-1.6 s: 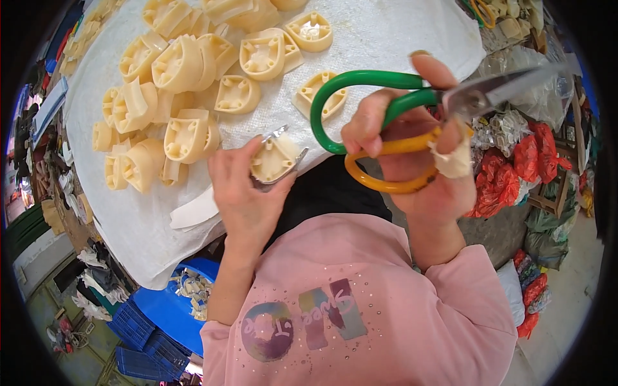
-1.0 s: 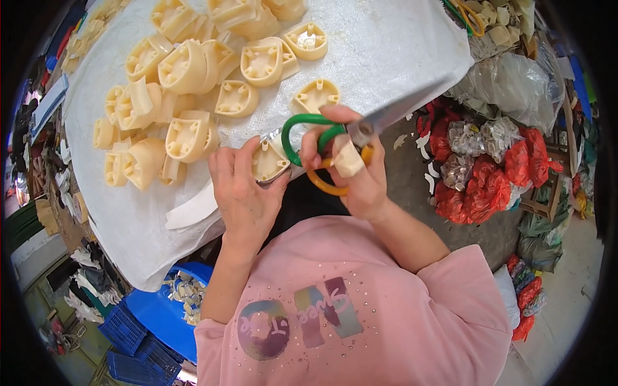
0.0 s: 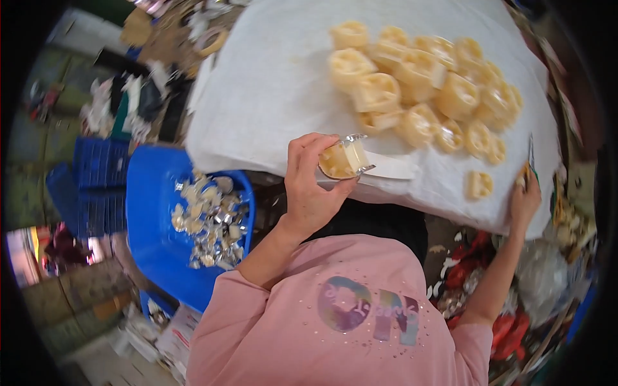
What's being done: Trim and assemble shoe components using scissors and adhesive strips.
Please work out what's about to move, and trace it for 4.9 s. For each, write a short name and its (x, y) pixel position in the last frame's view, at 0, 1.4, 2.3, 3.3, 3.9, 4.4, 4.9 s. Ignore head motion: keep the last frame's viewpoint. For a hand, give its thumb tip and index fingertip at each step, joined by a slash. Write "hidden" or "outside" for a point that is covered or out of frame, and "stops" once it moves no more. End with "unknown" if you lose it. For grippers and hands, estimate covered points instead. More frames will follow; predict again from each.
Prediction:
cream shoe heel with silver wrap: (344, 157) (193, 192) hidden hidden hidden hidden hidden
cream plastic shoe heel: (479, 184) (479, 184) (479, 184) (477, 182) (496, 185) (521, 198) (432, 198)
white-backed silver adhesive strip: (390, 166) (390, 166) (369, 147) (431, 165) (429, 167) (422, 162) (405, 154)
left hand: (346, 175)/(333, 140) (197, 194)/(182, 190) (351, 187)/(362, 175) (383, 156)/(400, 147) (381, 160)/(404, 152) (385, 158)/(405, 151) (393, 168)/(416, 154)
right hand: (523, 183)/(532, 169) (362, 179)/(362, 165) (360, 177)/(363, 167) (462, 199)/(481, 184) (504, 192)/(508, 181) (512, 204)/(528, 195) (430, 198)/(450, 188)

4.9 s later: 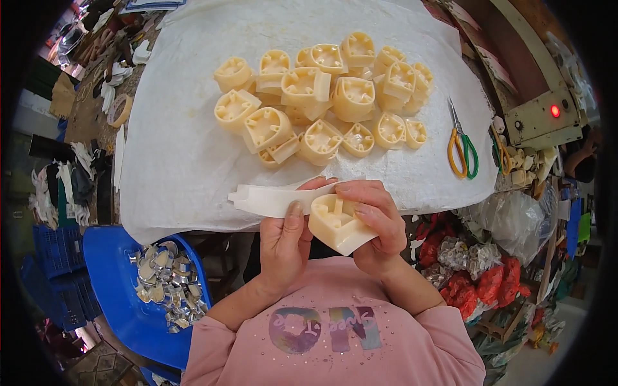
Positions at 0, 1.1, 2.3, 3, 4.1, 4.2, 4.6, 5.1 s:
cream plastic shoe heel: (340, 223) (325, 214) (332, 222) (336, 221) (344, 226) (342, 227) (308, 205) (344, 226)
white-backed silver adhesive strip: (285, 200) (292, 206) (317, 227) (321, 226) (333, 242) (331, 244) (336, 190) (358, 214)
left hand: (294, 204)/(318, 178) (278, 206)/(290, 192) (312, 221)/(328, 199) (314, 226)/(317, 198) (342, 243)/(334, 233) (341, 242)/(333, 231) (296, 222)/(300, 221) (332, 247)/(337, 244)
right hand: (346, 216)/(354, 208) (341, 223)/(331, 211) (343, 232)/(330, 222) (345, 231)/(335, 221) (352, 238)/(340, 227) (350, 237)/(339, 226) (372, 244)/(399, 193) (380, 219)/(365, 209)

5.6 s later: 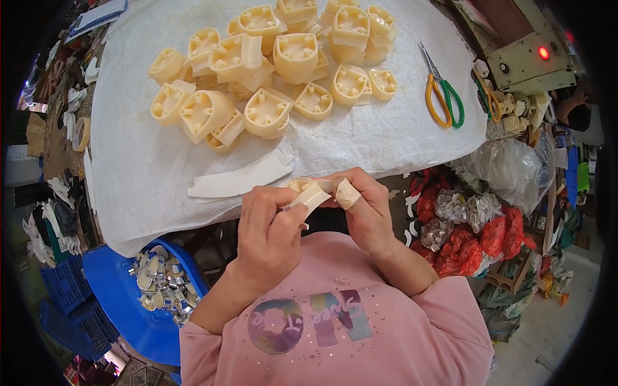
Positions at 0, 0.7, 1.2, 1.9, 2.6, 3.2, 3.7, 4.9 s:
cream plastic shoe heel: (307, 195) (302, 205) (302, 196) (312, 197) (314, 199) (315, 203) (321, 201) (304, 213)
white-backed silver adhesive strip: (324, 185) (319, 183) (321, 194) (322, 193) (328, 189) (328, 184) (339, 199) hidden
left hand: (296, 219)/(301, 209) (296, 227)/(301, 223) (293, 214)/(295, 212) (306, 215)/(302, 212) (310, 207)/(297, 197) (307, 203)/(298, 194) (320, 210)/(308, 198) (295, 197)/(300, 161)
right hand: (343, 181)/(322, 178) (347, 175)/(329, 173) (333, 202)/(311, 187) (317, 195)/(298, 153) (329, 200)/(325, 187) (331, 195)/(332, 181) (370, 168)/(364, 141) (310, 236)/(306, 171)

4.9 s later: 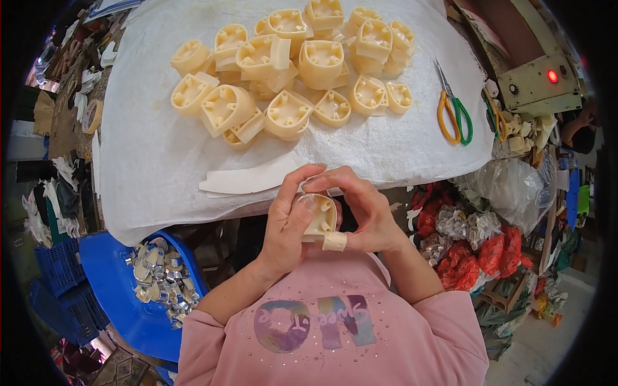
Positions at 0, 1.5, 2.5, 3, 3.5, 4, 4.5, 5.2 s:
cream plastic shoe heel: (317, 216) (316, 207) (312, 198) (327, 201) (323, 186) (325, 185) (332, 176) (321, 180)
white-backed silver adhesive strip: hidden hidden (321, 177) (328, 179) (332, 165) (335, 166) (341, 153) (320, 199)
left hand: (310, 199)/(315, 166) (299, 189)/(307, 177) (320, 213)/(312, 166) (328, 211)/(321, 171) (333, 193)/(315, 159) (331, 188)/(313, 157) (336, 198)/(326, 160) (323, 210)/(307, 152)
right hand: (321, 239)/(323, 175) (321, 211)/(315, 179) (342, 168)/(334, 164) (338, 176)/(330, 178) (349, 174)/(327, 162) (330, 186)/(329, 150) (347, 168)/(342, 138) (445, 136)/(452, 121)

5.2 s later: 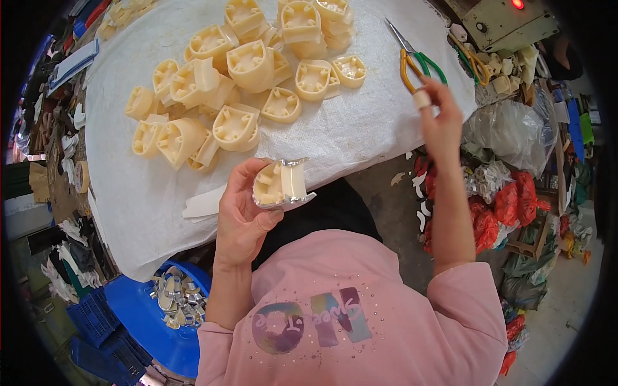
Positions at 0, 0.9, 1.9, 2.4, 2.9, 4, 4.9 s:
scissors with green and yellow handles: (415, 60) (390, 207) (365, 208) (460, 153) (387, 122) (406, 117) (393, 138)
cream plastic shoe heel: (281, 184) (319, 166) (313, 168) (315, 167) (310, 170) (309, 158) (304, 157)
white-backed silver adhesive strip: (285, 203) (317, 182) (309, 185) (311, 184) (304, 186) (312, 176) (299, 172)
left hand: (285, 216)/(265, 158) (302, 189)/(312, 148) (297, 188)/(307, 146) (300, 188)/(308, 147) (296, 186)/(308, 146) (303, 182)/(303, 138) (293, 177)/(300, 135)
right hand: (417, 97)/(420, 78) (375, 231)/(371, 192) (353, 233)/(349, 207) (475, 187)/(429, 127) (367, 131)/(362, 96) (402, 117)/(394, 91) (386, 142)/(372, 112)

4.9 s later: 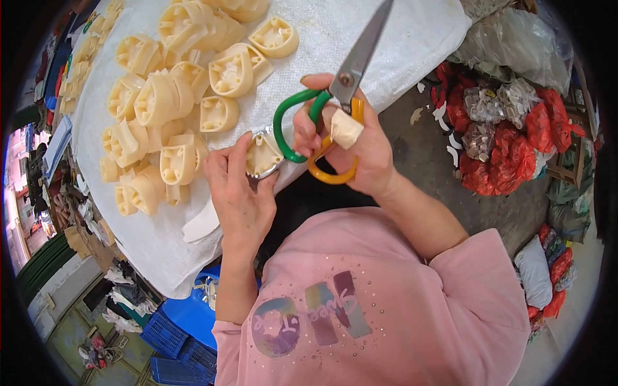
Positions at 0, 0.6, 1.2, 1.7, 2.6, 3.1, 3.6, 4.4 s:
scissors with green and yellow handles: (333, 111) (385, 66) outside outside stops
cream plastic shoe heel: (264, 154) (274, 164) (196, 239) (212, 323) hidden hidden hidden hidden
white-backed silver adhesive strip: (265, 173) (275, 143) (182, 228) (206, 319) hidden hidden hidden hidden
white-backed silver adhesive strip: (200, 225) (200, 225) (200, 225) (200, 225) (191, 234) (180, 206) (189, 244) (182, 228)
left hand: (263, 177)/(247, 136) (270, 182)/(251, 146) (212, 239)/(171, 245) (216, 317)/(205, 328) (234, 236)/(225, 234) (233, 231)/(221, 221) (231, 236)/(232, 198) (192, 208)/(202, 173)
right hand: (329, 119)/(304, 82) (384, 74)/(352, 22) (382, 2)/outside (236, 215)/(218, 211) (232, 198)/(220, 199) (230, 189)/(210, 188) (249, 218)/(237, 213) (293, 58)/(259, 20)

